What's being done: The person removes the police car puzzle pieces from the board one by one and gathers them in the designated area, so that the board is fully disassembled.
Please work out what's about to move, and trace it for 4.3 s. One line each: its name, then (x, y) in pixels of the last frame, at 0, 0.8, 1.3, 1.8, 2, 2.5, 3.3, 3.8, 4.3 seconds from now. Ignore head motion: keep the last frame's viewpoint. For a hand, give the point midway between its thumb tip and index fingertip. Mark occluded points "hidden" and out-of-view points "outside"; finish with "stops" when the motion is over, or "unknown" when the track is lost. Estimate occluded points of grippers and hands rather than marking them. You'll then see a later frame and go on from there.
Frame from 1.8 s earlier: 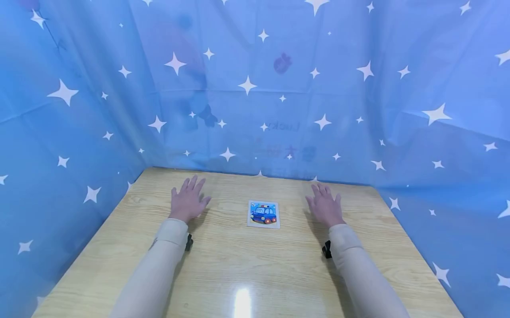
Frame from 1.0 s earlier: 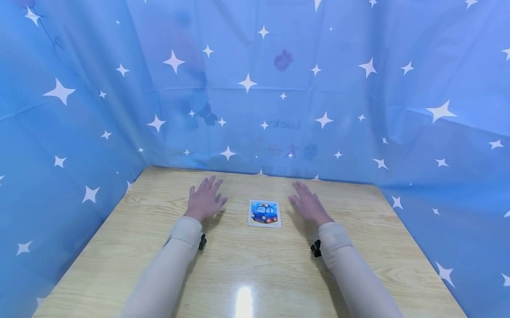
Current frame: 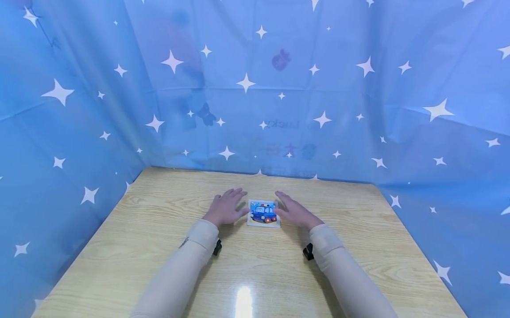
right hand: (281, 201) (280, 210) stops

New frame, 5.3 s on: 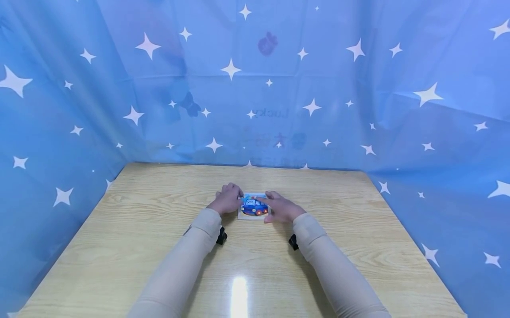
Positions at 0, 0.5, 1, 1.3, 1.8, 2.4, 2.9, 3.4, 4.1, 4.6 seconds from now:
light blue corner puzzle piece: (246, 198) (246, 198) (246, 197) (245, 198) (245, 197) (246, 196) (245, 196) (242, 195) (236, 196) (233, 196)
left hand: (248, 198) (249, 198) (249, 198) (249, 198) (250, 197) (250, 198) (250, 197) (247, 196) (240, 196) (237, 196)

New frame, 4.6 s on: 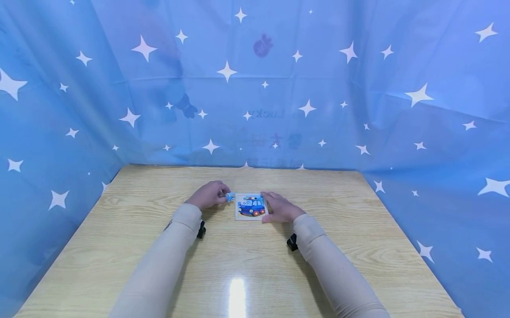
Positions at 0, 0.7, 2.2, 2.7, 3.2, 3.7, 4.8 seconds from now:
light blue corner puzzle piece: (230, 197) (226, 197) (217, 195) (214, 195) (211, 194) (206, 195) (202, 197)
left hand: (234, 197) (231, 196) (222, 195) (219, 195) (216, 196) (211, 195) (207, 196)

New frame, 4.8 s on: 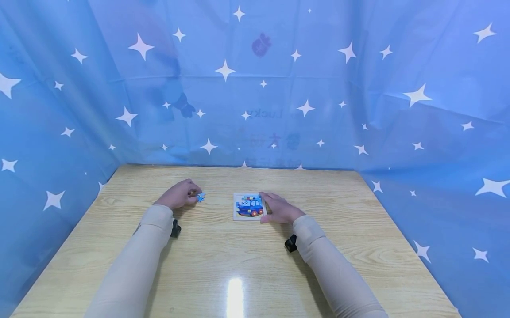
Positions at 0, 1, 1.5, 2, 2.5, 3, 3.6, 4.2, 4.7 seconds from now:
left hand: (205, 196) (226, 194) (243, 200) (248, 202) (250, 200) (250, 200) (251, 197) stops

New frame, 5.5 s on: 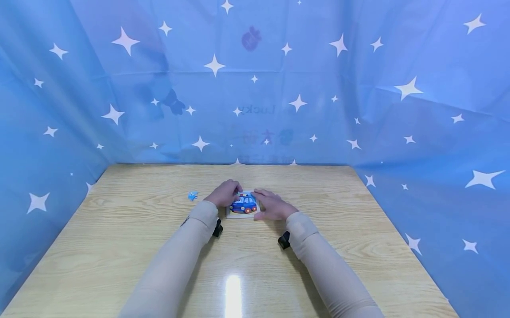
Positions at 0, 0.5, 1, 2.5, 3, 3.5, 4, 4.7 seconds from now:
puzzle piece with police siren: (243, 196) (243, 196) (243, 196) (240, 195) (241, 194) (239, 193) (236, 193) (230, 192)

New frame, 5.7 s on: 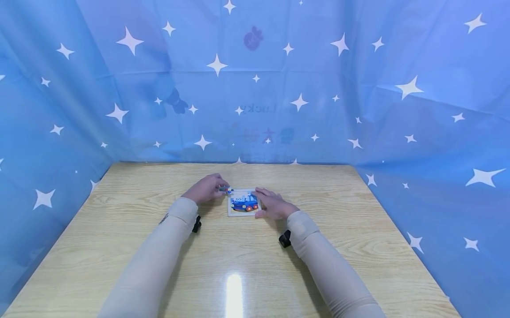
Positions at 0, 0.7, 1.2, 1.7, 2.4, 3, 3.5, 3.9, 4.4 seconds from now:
puzzle piece with police siren: (227, 190) (218, 187) (217, 190) (215, 190) (204, 189) (194, 189) (185, 190) (183, 191) (178, 193)
left hand: (232, 191) (223, 189) (222, 191) (220, 191) (208, 190) (198, 190) (189, 191) (186, 192) (182, 193)

